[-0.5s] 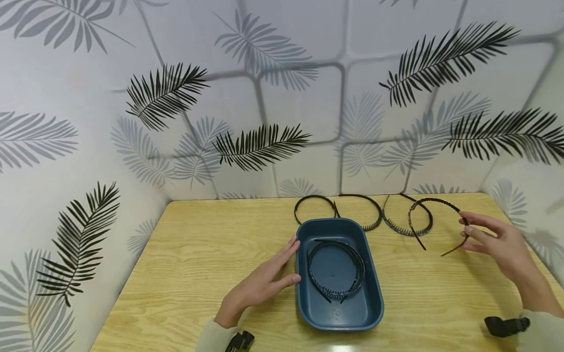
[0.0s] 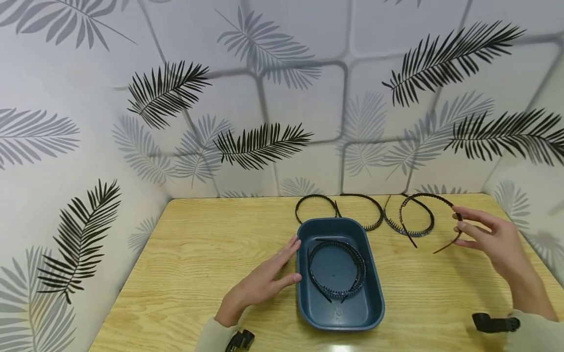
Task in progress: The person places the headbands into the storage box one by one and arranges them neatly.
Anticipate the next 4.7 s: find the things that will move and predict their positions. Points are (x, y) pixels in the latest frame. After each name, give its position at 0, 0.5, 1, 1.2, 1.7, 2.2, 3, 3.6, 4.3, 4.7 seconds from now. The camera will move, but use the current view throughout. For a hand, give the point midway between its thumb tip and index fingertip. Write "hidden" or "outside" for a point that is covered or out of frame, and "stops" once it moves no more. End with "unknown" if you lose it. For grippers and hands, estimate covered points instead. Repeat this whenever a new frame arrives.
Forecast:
thin black headband: (430, 220) (417, 222) (407, 226) (402, 227) (389, 231) (365, 242) (341, 256) (335, 262) (334, 265) (332, 269)
right hand: (442, 212) (430, 215) (422, 217) (417, 217) (404, 220) (381, 227) (357, 237) (349, 241) (349, 243) (354, 242)

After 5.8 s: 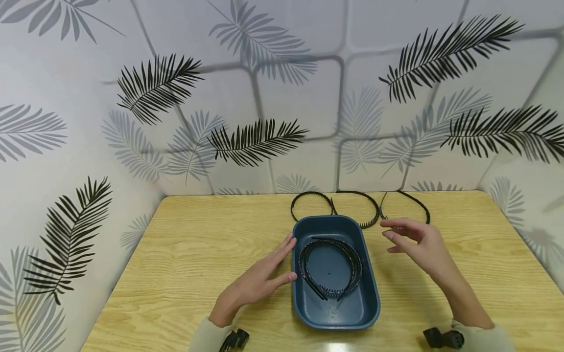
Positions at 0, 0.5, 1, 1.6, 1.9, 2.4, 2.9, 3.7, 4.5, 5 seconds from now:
right hand: (377, 225) (399, 216) (406, 215) (409, 214) (413, 212) (415, 207) (415, 206) (411, 214) stops

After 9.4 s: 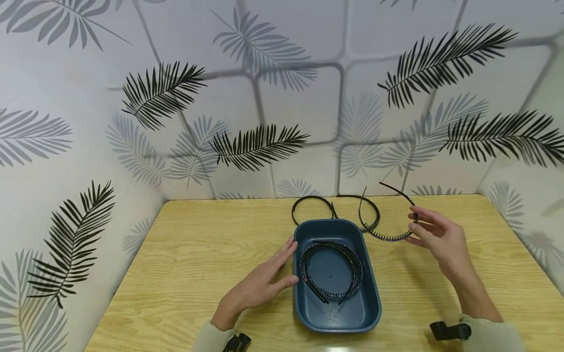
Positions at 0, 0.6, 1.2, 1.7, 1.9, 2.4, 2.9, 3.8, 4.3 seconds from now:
black toothed headband: (388, 213) (378, 216) (367, 221) (358, 226) (353, 229) (346, 236) (340, 243) (333, 259) (333, 264)
right hand: (400, 214) (392, 215) (382, 218) (374, 222) (371, 223) (362, 228) (356, 234) (347, 244) (345, 247)

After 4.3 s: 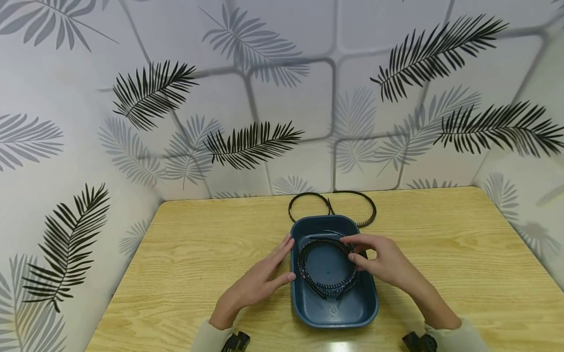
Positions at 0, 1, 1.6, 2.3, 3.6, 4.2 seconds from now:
right hand: (341, 243) (351, 239) (357, 230) (364, 219) (370, 201) (368, 199)

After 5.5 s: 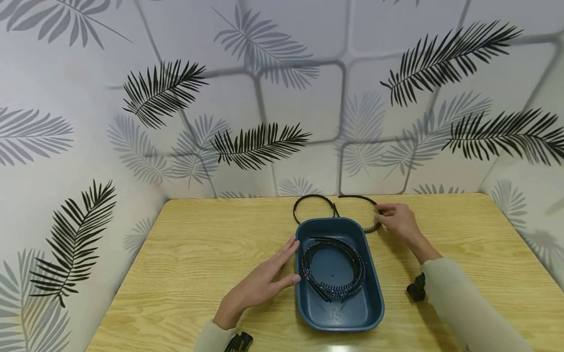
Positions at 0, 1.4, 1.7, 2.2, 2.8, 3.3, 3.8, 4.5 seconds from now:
black toothed headband: (360, 213) (366, 213) (372, 213) (372, 213) (378, 211) (382, 208) (381, 205) (377, 210)
right hand: (369, 209) (378, 207) (382, 207) (382, 207) (387, 206) (392, 204) (391, 202) (388, 208)

